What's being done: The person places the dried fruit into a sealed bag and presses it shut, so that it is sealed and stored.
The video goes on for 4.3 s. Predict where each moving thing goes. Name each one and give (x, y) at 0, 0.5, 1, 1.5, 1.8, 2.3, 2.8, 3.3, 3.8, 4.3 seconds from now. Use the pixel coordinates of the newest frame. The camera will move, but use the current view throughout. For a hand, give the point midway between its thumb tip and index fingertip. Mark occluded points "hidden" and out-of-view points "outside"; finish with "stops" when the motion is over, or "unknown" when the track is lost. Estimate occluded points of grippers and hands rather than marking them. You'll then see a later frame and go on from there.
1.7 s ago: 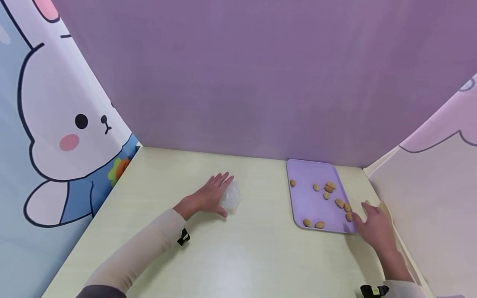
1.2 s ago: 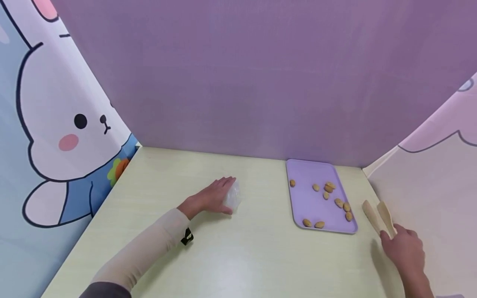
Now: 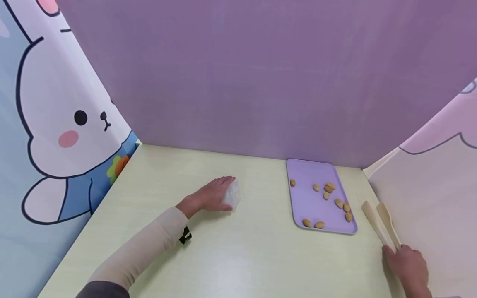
small clear plastic bag: (233, 195) (232, 193) (230, 185) stops
beige tongs: (387, 233) (385, 225) (374, 204) (355, 191) (337, 187) (316, 188) (311, 189) (309, 190) (308, 190) (312, 187)
left hand: (231, 193) (232, 190) (229, 183) (228, 180) (226, 180) stops
right hand: (394, 255) (394, 242) (381, 223) (362, 205) (346, 203) (326, 204) (321, 206) (318, 207) (318, 207) (322, 205)

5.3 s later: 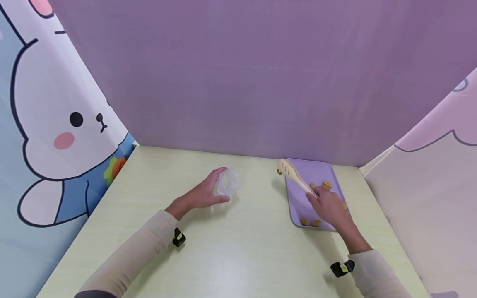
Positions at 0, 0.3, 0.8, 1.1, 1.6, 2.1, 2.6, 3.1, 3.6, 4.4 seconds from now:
beige tongs: (297, 178) (291, 177) (277, 178) (267, 180) (255, 183) (252, 183) (263, 180) (284, 179) (301, 180) (319, 186)
almond: (279, 171) (273, 171) (259, 172) (248, 174) (236, 178) (228, 183) hidden hidden hidden hidden
right hand: (308, 193) (304, 196) (290, 193) (280, 196) (268, 198) (265, 198) (275, 196) (295, 194) (312, 194) (330, 201)

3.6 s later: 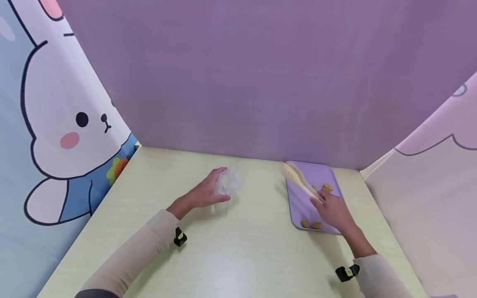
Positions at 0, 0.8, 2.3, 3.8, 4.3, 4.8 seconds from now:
beige tongs: (303, 182) (321, 188) (326, 193) (323, 187) (319, 185) (307, 183)
almond: hidden hidden (313, 187) (308, 181) (305, 179) (292, 177)
right hand: (313, 196) (331, 203) (337, 210) (333, 202) (328, 200) (316, 197)

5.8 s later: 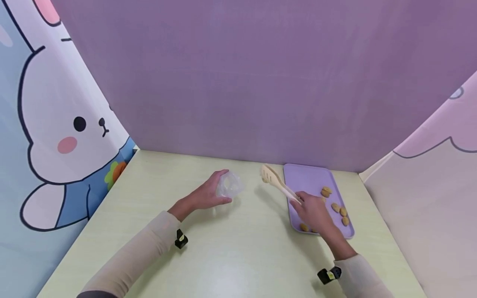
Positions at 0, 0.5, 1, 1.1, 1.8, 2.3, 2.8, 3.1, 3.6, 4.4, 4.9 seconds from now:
beige tongs: (280, 185) (269, 183) (259, 184) (258, 184) (263, 183) (285, 182) (308, 185) (318, 185) (323, 187) (334, 191) (338, 194)
almond: (264, 180) (252, 178) (243, 181) (241, 181) (239, 187) (239, 185) (237, 185) (236, 185) (238, 187) (237, 185) (235, 185)
right hand: (291, 198) (282, 197) (272, 200) (270, 200) (276, 198) (296, 198) (318, 200) (326, 200) (331, 201) (344, 206) (348, 209)

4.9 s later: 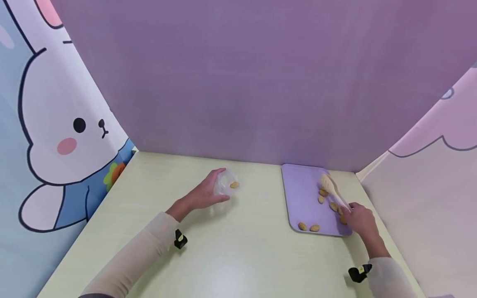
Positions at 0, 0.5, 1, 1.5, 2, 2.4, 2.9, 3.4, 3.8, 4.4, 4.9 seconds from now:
beige tongs: (335, 192) (337, 198) (337, 198) (337, 197) (334, 195) (330, 192) (325, 190) (314, 187) (307, 184) (293, 182) (283, 180)
almond: (326, 188) (326, 188) (326, 188) (325, 192) (321, 189) (316, 187) (311, 185) (300, 183) (292, 179) (277, 177) (267, 175)
right hand: (345, 207) (347, 212) (348, 213) (348, 213) (344, 209) (339, 206) (334, 206) (322, 203) (316, 199) (303, 196) (294, 195)

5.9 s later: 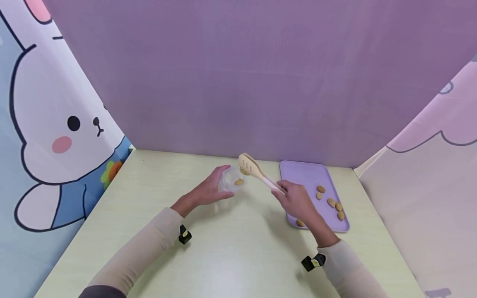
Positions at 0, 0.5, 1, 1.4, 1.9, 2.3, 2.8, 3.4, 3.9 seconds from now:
beige tongs: (260, 174) (254, 176) (254, 175) (264, 175) (281, 175) (298, 176) (314, 179) (324, 184) (330, 189)
almond: (244, 170) (236, 173) (232, 182) stops
right hand: (272, 189) (265, 191) (266, 190) (276, 189) (291, 189) (307, 191) (320, 195) (332, 199) (339, 203)

